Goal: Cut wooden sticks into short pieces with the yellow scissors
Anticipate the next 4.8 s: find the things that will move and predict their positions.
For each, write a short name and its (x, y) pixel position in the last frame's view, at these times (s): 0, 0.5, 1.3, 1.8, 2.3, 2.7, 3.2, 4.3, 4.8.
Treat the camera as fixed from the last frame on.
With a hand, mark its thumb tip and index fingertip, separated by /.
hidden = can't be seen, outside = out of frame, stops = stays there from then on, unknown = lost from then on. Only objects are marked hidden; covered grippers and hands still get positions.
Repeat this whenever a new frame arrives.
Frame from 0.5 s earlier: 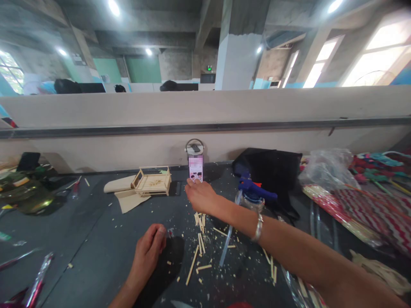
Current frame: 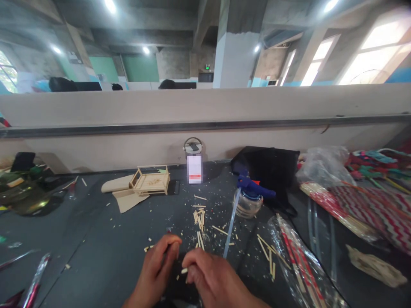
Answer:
left hand: (177, 245)/(182, 246) (183, 257)/(191, 254) (193, 279)/(182, 296) (181, 268)/(190, 263) (180, 263)/(185, 275) (177, 259)/(177, 280) (180, 255)/(187, 252) (164, 241)/(171, 227) (167, 240)/(171, 237)
right hand: (190, 268)/(183, 272) (207, 266)/(196, 272) (192, 293)/(187, 287) (197, 282)/(198, 297) (197, 281)/(193, 282) (195, 283)/(192, 284) (194, 282)/(191, 283) (193, 288)/(190, 292) (191, 290)/(193, 298)

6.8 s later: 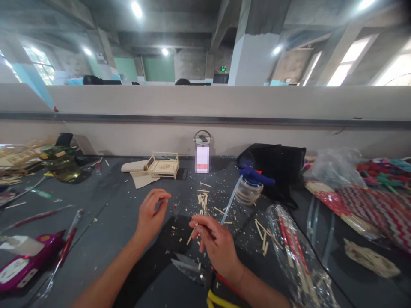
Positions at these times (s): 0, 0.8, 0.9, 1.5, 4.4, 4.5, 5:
yellow and red scissors: (204, 275) (204, 275) (204, 275) (204, 275) (216, 232) (210, 224) (204, 222)
tiny wooden piece: hidden hidden hidden (174, 227) (183, 192) (187, 193) (190, 207)
left hand: (165, 199)/(171, 200) (185, 240)/(189, 243) (180, 239)/(184, 242) (169, 226)/(176, 227) (185, 193)/(184, 195) (188, 194)/(187, 195) (193, 205)/(191, 204)
right hand: (198, 225)/(192, 220) (188, 235)/(191, 238) (189, 236)/(189, 240) (193, 237)/(189, 238) (216, 248)/(211, 216) (212, 241)/(209, 210) (204, 238)/(202, 207)

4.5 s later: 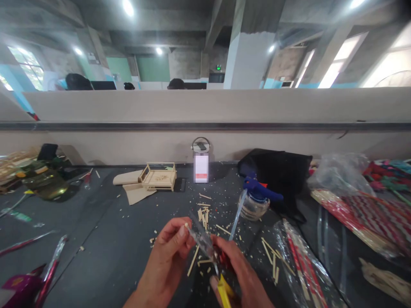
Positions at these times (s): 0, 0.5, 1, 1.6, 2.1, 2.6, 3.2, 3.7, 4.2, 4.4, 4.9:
yellow and red scissors: (214, 256) (207, 250) (210, 253) (210, 255) (212, 256) (214, 255) (212, 255) (211, 257) (210, 261) (213, 265) (218, 258)
tiny wooden piece: (186, 225) (190, 239) (192, 244) (193, 246) (195, 239) (192, 234) (193, 243) (194, 247) (189, 239) (186, 230) (185, 222)
left hand: (188, 228)/(187, 226) (194, 238)/(192, 234) (197, 241)/(194, 237) (200, 244)/(196, 240) (199, 241)/(197, 240) (193, 236)/(195, 237) (197, 242)/(197, 240) (201, 244)/(199, 244) (195, 241)/(196, 242) (189, 232)/(190, 233) (185, 223)/(185, 222)
right hand: (217, 279)/(213, 241) (208, 270)/(204, 234) (211, 263)/(204, 238) (215, 266)/(207, 241) (220, 270)/(208, 243) (213, 263)/(210, 242) (216, 265)/(209, 241) (223, 275)/(209, 244) (216, 271)/(207, 249) (211, 273)/(207, 251) (213, 266)/(211, 250)

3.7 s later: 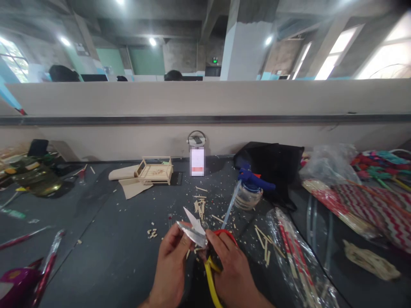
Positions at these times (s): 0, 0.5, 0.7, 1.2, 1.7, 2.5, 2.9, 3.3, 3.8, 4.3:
yellow and red scissors: (206, 245) (205, 248) (208, 251) (212, 245) (212, 246) (209, 252) (196, 289) outside outside outside
tiny wooden piece: (189, 234) (185, 227) (181, 219) (180, 212) (182, 216) (156, 236) hidden hidden hidden hidden
left hand: (195, 231)/(194, 231) (190, 229)/(191, 230) (184, 221)/(185, 222) (180, 213)/(180, 212) (182, 218)/(178, 216) (157, 230)/(157, 224) (143, 241)/(143, 239) (139, 233)/(142, 233) (145, 234)/(150, 233) (171, 247)/(173, 247)
right hand: (218, 260)/(205, 232) (210, 257)/(202, 237) (206, 258)/(202, 239) (208, 252)/(206, 237) (207, 252)/(205, 236) (205, 259)/(203, 241) (194, 301)/(185, 275) outside/(176, 306) outside outside

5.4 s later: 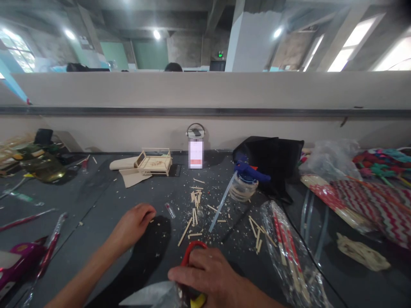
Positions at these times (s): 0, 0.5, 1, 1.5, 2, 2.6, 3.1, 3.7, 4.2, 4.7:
yellow and red scissors: (180, 293) (182, 299) outside outside (180, 305) outside (184, 291) (210, 257) (224, 255) (239, 252)
left hand: (154, 213)/(154, 220) (148, 218)/(151, 220) (185, 211)/(190, 215) (214, 209)/(218, 210) (209, 208)/(209, 212) (202, 218)/(202, 217) (194, 216)/(194, 219) (195, 206)/(196, 208) (203, 187)/(204, 182) (200, 190)/(199, 195)
right hand: (185, 301)/(169, 277) outside/(169, 281) outside/(165, 290) outside/(164, 293) outside/(166, 283) outside/(166, 287) (186, 301)/(174, 269) (197, 272)/(194, 250) unknown

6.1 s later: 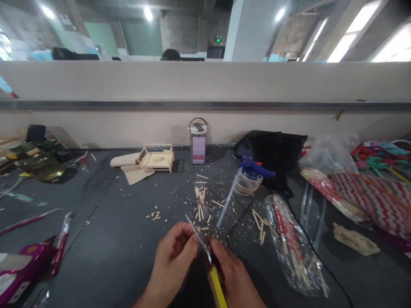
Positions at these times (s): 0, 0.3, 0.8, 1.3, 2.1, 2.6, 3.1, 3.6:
yellow and red scissors: (209, 256) (209, 267) (209, 274) (215, 264) (215, 265) (218, 260) (224, 264) (227, 264)
short wooden stick: (195, 234) (193, 240) (198, 246) (192, 227) (197, 240) stops
left hand: (199, 236)/(198, 242) (197, 245)/(198, 261) (199, 248)/(199, 266) (194, 235)/(197, 251) (200, 245)/(207, 251) (197, 240)/(202, 253) (195, 239)/(198, 250) (196, 241)/(201, 253)
right hand: (214, 271)/(198, 240) (214, 283)/(195, 258) (204, 286)/(196, 275) (213, 277)/(206, 261) (218, 278)/(204, 251) (218, 269)/(208, 251) (227, 269)/(214, 247) (236, 269)/(217, 243)

